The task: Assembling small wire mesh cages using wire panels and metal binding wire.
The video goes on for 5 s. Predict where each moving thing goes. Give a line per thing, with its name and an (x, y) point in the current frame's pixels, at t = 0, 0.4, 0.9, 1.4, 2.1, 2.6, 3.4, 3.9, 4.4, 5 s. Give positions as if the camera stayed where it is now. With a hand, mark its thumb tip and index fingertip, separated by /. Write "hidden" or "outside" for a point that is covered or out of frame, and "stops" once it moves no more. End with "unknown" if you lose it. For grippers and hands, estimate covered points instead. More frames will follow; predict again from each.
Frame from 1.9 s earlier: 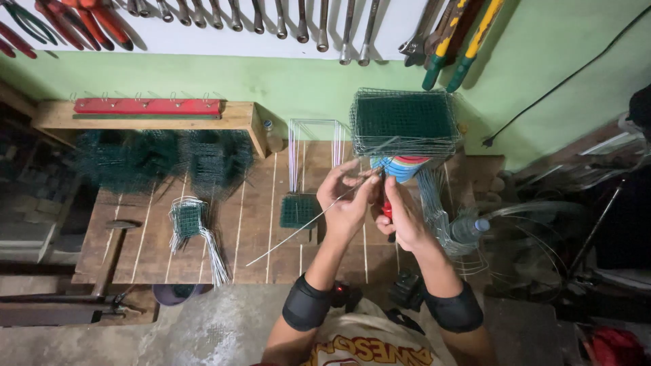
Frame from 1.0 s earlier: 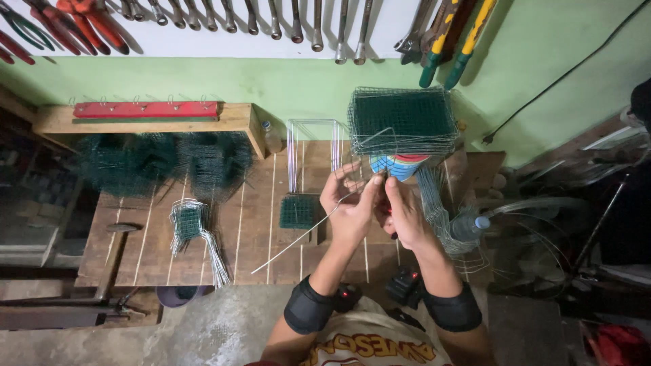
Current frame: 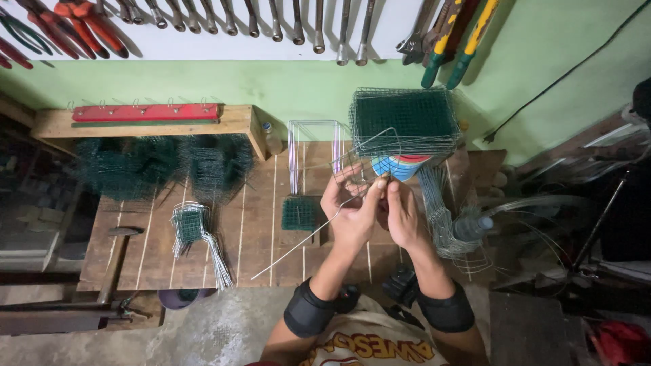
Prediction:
small wire mesh panel with bent wire frame: (368, 161) (366, 161) (363, 161) (352, 155) (317, 148) (302, 145) (295, 148) (294, 153) (298, 157) (299, 159)
red-handled needle-nose pliers: (386, 197) (384, 201) (382, 202) (368, 199) (370, 169) (342, 198) (334, 197) (333, 202) (343, 198) (336, 208)
left hand: (379, 184)/(361, 166) (377, 185)/(356, 168) (376, 188)/(354, 168) (359, 184)/(338, 159) (303, 176)/(290, 146) (293, 171)/(288, 146) (305, 180)/(299, 160) (301, 185)/(293, 164) (304, 189)/(300, 182) (310, 191)/(305, 184)
right hand: (394, 183)/(377, 191) (396, 184)/(379, 200) (391, 185)/(375, 199) (377, 185)/(366, 200) (347, 160)/(347, 152) (319, 184)/(322, 173) (322, 185)/(317, 176) (315, 189)/(316, 181) (316, 191)/(322, 182) (315, 191)/(340, 187)

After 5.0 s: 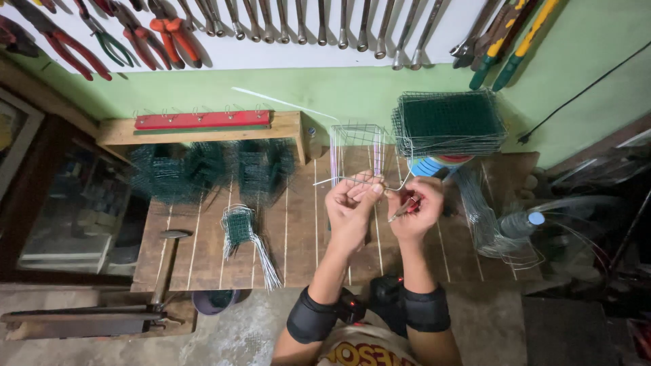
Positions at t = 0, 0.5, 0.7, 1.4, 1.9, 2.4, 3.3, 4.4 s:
small wire mesh panel with bent wire frame: (370, 159) (366, 168) (361, 166) (351, 163) (348, 165) (346, 174) (352, 158) (347, 176)
red-handled needle-nose pliers: (409, 203) (404, 192) (399, 186) (370, 186) (369, 188) (366, 202) (390, 167) (380, 190)
left hand: (377, 189)/(372, 183) (381, 191)/(374, 183) (376, 189)/(367, 179) (358, 184)/(345, 187) (355, 184)/(342, 189) (352, 185)/(339, 189) (362, 188)/(355, 172) (364, 193)/(353, 183)
right hand: (389, 187)/(412, 184) (393, 185)/(397, 191) (390, 182)/(392, 184) (374, 189)/(366, 185) (373, 189)/(369, 191) (371, 183)/(371, 213) (369, 192)/(382, 167) (371, 190)/(369, 185)

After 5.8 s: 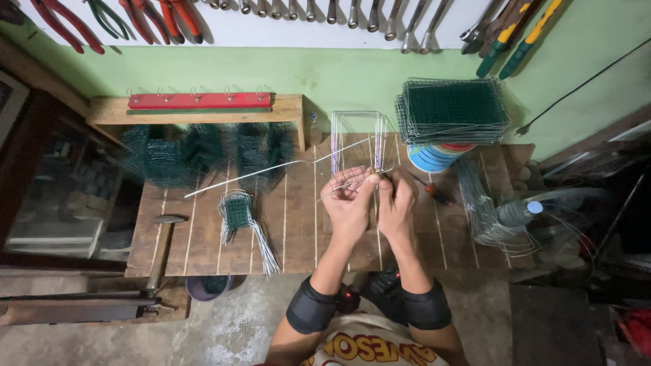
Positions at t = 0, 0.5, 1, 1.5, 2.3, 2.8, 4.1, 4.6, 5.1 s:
small wire mesh panel with bent wire frame: (354, 163) (347, 162) (359, 162) (386, 181) (408, 140) (413, 146) (411, 148) (412, 149) (409, 143)
red-handled needle-nose pliers: (386, 179) (376, 178) (407, 168) (429, 147) (474, 157) (474, 157) (465, 163) stops
left hand: (373, 179)/(364, 168) (365, 174)/(356, 166) (369, 177)/(354, 143) (374, 203)/(382, 185) (387, 130)/(396, 125) (375, 131)/(387, 142) (375, 135)/(382, 146) (371, 135)/(379, 147) (373, 128)/(383, 130)
right hand: (381, 174)/(378, 174) (375, 176)/(376, 183) (405, 162)/(400, 171) (420, 145)/(406, 135) (457, 148)/(449, 154) (460, 145)/(451, 152) (455, 151)/(443, 159) (454, 152)/(442, 160) (454, 149)/(442, 153)

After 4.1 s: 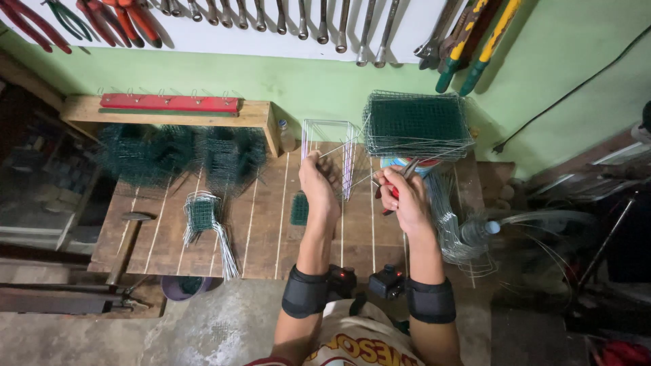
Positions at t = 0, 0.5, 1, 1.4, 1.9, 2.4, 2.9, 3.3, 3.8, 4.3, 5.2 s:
small wire mesh panel with bent wire frame: (348, 167) (348, 168) (346, 162) (343, 146) (339, 144) (341, 147) (349, 152) (352, 153) (357, 165) (319, 147) (295, 159)
red-handled needle-nose pliers: (399, 183) (397, 184) (398, 182) (402, 179) (397, 184) (399, 185) (405, 189) (406, 188) (406, 186) (361, 184) (323, 180)
left hand: (314, 153)/(320, 164) (308, 153)/(316, 165) (309, 146)/(321, 148) (365, 175)/(364, 158) (364, 168)/(358, 150) (368, 169)/(361, 150) (375, 174)/(367, 155) (380, 175)/(374, 157) (384, 182)/(382, 173) (337, 165)/(332, 152) (299, 166)/(298, 159)
right hand: (389, 171)/(379, 179) (388, 172)/(378, 179) (389, 169)/(379, 173) (397, 164)/(387, 169) (388, 169)/(378, 171) (390, 176)/(379, 171) (385, 175)/(385, 169) (391, 176)/(394, 172) (400, 175)/(399, 174) (360, 176)/(351, 179) (323, 168)/(320, 189)

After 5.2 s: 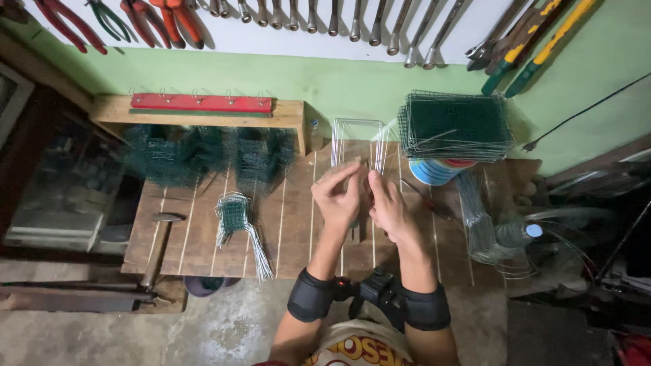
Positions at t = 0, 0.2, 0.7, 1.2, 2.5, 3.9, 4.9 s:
small wire mesh panel with bent wire frame: (351, 165) (346, 164) (341, 150) (337, 151) (347, 155) stops
red-handled needle-nose pliers: (373, 185) (371, 186) (388, 158) (384, 158) (374, 183) (398, 169) (400, 177)
left hand: (354, 171)/(355, 164) (351, 174)/(354, 164) (359, 173)/(354, 154) (356, 177)/(351, 156) (356, 176)/(351, 161) (363, 187)/(361, 165) (365, 181)/(362, 164)
right hand: (376, 173)/(368, 194) (370, 180)/(365, 193) (368, 169)/(379, 154) (366, 173)/(377, 154) (372, 181)/(371, 179) (379, 192)/(393, 172) (373, 183)/(397, 178)

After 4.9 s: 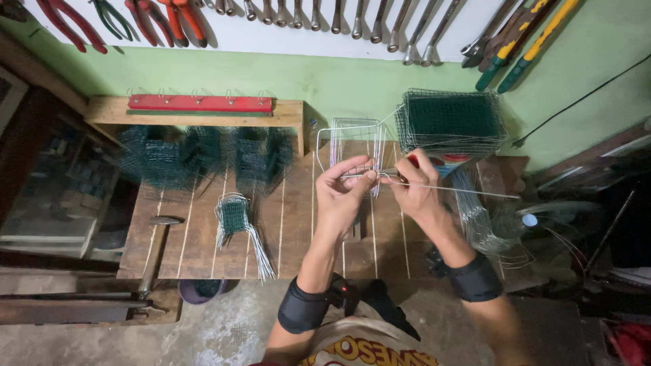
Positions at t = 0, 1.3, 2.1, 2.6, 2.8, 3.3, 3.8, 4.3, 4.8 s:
small wire mesh panel with bent wire frame: (350, 150) (361, 152) (365, 158) (354, 152) (353, 149) (352, 154) (355, 158) (357, 176) (362, 160)
red-handled needle-nose pliers: (405, 171) (415, 183) (413, 199) (404, 179) (381, 186) (376, 183) (376, 182) (374, 190) (395, 171)
left hand: (372, 175)/(368, 158) (367, 184)/(365, 160) (371, 184)/(362, 164) (366, 178)/(359, 162) (363, 176)/(358, 156) (364, 177)/(359, 160) (367, 179)/(363, 164) (359, 182)/(364, 175) (368, 187)/(366, 168)
right hand: (378, 177)/(401, 172) (404, 167)/(400, 179) (400, 185)/(399, 185) (394, 177)/(388, 174) (385, 188)/(376, 183) (376, 184)/(374, 191) (376, 182)/(374, 188) (376, 183)/(375, 206) (376, 191)/(389, 169)

